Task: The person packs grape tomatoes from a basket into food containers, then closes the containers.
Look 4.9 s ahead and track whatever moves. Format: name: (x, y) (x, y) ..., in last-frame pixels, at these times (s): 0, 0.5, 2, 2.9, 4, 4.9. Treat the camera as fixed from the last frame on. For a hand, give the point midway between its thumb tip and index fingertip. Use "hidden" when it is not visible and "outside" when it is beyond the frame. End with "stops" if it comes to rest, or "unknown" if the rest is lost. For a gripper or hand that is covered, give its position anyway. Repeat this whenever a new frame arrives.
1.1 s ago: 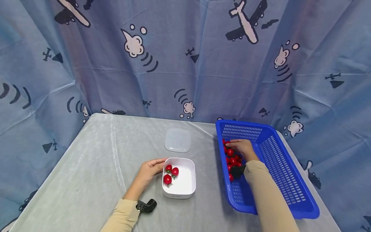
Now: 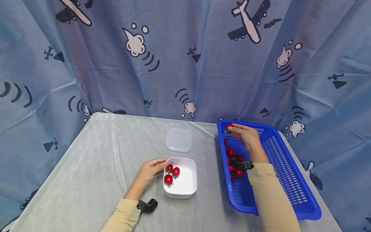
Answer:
red grape tomato: (230, 128) (218, 127) (197, 150) (183, 162) (175, 164) (171, 166)
right hand: (236, 126) (225, 125) (205, 148) (190, 159) (181, 163) (178, 165)

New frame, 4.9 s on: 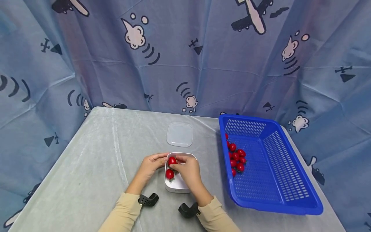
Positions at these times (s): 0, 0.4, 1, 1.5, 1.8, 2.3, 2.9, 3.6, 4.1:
red grape tomato: (227, 136) (227, 136) (227, 136) (227, 136) (227, 136) (227, 136) (228, 137) (228, 131) (232, 124)
right hand: (179, 161) (183, 158) (217, 135) (238, 124) (238, 124) (235, 129) (232, 133) (233, 130) (239, 121)

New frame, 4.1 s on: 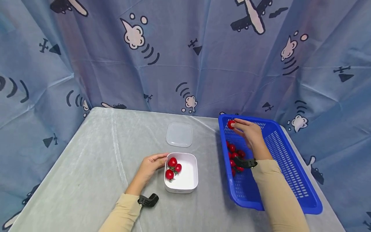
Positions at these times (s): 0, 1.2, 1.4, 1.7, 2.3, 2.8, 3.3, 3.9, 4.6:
red grape tomato: (231, 124) (195, 148) (190, 152) (186, 155) (181, 159) (180, 160) (178, 161) (188, 163) (188, 163)
right hand: (239, 121) (204, 144) (198, 147) (194, 151) (188, 156) (186, 157) (185, 158) (203, 145) (242, 130)

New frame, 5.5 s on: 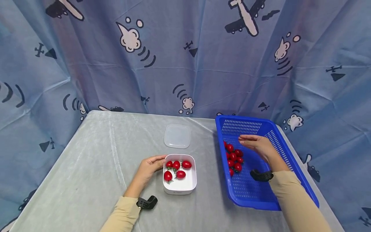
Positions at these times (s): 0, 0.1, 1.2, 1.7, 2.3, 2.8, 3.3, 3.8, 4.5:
red grape tomato: (239, 153) (239, 153) (238, 152) (238, 150) (235, 140) (228, 139) (217, 141) (205, 144) (188, 155)
right hand: (246, 139) (246, 141) (242, 150) (244, 148) (242, 138) (234, 137) (224, 138) (212, 141) (196, 153)

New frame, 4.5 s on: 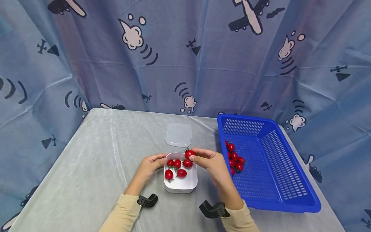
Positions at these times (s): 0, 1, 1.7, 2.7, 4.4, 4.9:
red grape tomato: (190, 155) (175, 164) (173, 168) (173, 170) stops
right hand: (197, 152) (180, 162) (179, 166) (179, 168) (242, 137) (240, 143)

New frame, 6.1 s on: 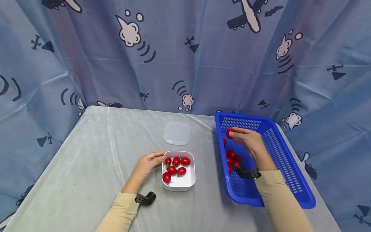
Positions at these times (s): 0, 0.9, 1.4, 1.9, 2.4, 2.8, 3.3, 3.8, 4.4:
red grape tomato: (230, 133) (211, 136) (195, 143) (182, 154) (173, 161) (169, 162) (168, 165) stops
right hand: (237, 130) (219, 133) (203, 140) (189, 152) (178, 160) (174, 161) (172, 164) (179, 160) (222, 126)

